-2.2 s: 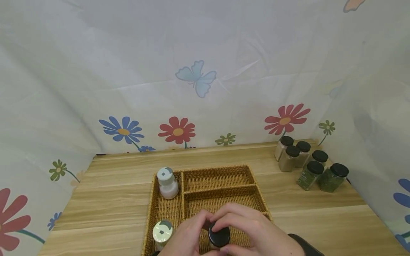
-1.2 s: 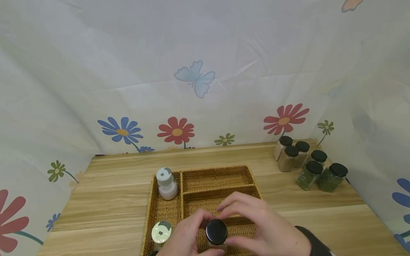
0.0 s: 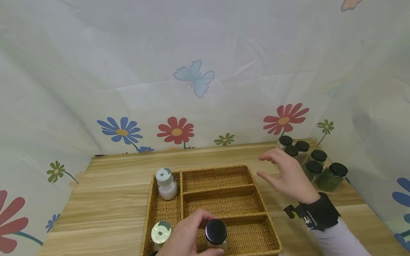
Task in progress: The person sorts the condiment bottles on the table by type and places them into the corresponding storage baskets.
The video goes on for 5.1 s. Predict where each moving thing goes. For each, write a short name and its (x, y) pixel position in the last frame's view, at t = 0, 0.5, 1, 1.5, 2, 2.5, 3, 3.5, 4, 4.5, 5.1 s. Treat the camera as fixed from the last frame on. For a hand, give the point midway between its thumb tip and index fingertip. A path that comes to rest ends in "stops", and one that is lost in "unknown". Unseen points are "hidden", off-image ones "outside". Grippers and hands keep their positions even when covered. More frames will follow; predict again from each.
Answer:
black-lidded jar of brown spice: hidden hidden (216, 235) (216, 235) (216, 235) (216, 235) (216, 235) (215, 236) (208, 231) (202, 205) (198, 175)
black-lidded jar of tan spice: (291, 153) (291, 153) (291, 153) (291, 153) (291, 153) (280, 164) (278, 165) (277, 165) (280, 166) stops
right hand: (261, 165) (273, 159) (281, 156) (282, 156) (283, 156) (285, 154) (281, 157) stops

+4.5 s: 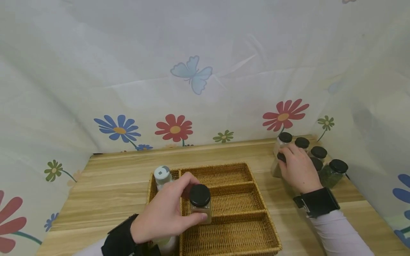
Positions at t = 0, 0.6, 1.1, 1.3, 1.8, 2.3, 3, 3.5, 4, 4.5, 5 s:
black-lidded jar of brown spice: (201, 203) (197, 173) (193, 167) (190, 170) (189, 175) (189, 175) stops
left hand: (209, 201) (204, 172) (200, 165) (198, 167) (196, 173) (195, 175) (194, 176) (194, 176) (196, 174) (197, 169) (202, 169)

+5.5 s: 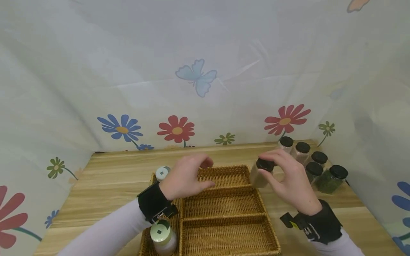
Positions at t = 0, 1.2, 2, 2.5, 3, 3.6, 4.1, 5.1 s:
black-lidded jar of tan spice: (261, 173) (236, 192) (234, 191) (233, 189) (229, 186) (226, 179) (223, 178) (219, 169)
left hand: (218, 175) (239, 190) (239, 191) (239, 188) (235, 186) (231, 178) (228, 175) (225, 167)
right hand: (260, 164) (234, 188) (233, 189) (236, 186) (241, 181) (258, 165) (290, 150) (315, 153)

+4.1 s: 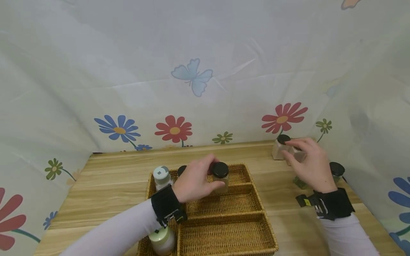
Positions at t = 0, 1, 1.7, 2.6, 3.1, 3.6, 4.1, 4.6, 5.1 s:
left hand: (225, 174) (222, 166) (218, 171) (217, 173) (217, 173) (218, 172) (219, 170) stops
right hand: (286, 148) (312, 151) (312, 151) (313, 152) (312, 152) (314, 151) (313, 150) (314, 147) (317, 138)

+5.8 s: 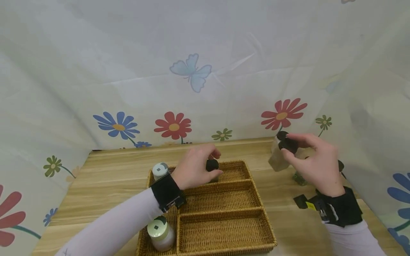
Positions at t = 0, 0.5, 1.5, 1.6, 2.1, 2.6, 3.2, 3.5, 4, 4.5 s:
black-lidded jar of beige spice: (283, 155) (255, 175) (242, 190) (242, 190) (242, 191) (242, 192) (239, 190) (238, 187) (236, 180) (235, 168)
left hand: (224, 164) (242, 177) (249, 189) (248, 191) (248, 193) (248, 194) (246, 191) (245, 188) (242, 180) (242, 167)
right hand: (287, 143) (256, 166) (242, 187) (242, 187) (242, 189) (241, 190) (244, 188) (248, 183) (260, 168) (289, 158)

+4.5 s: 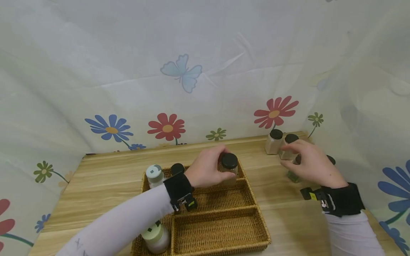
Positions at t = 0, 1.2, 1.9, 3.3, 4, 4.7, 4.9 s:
black-lidded jar of light green herbs: (295, 172) (298, 167) (298, 168) (297, 168) (297, 168) (274, 163) (261, 167)
left hand: (235, 166) (236, 165) (238, 165) (237, 163) (230, 160) (212, 168) (210, 174)
right hand: (281, 156) (298, 157) (298, 158) (297, 158) (297, 158) (280, 154) (270, 159)

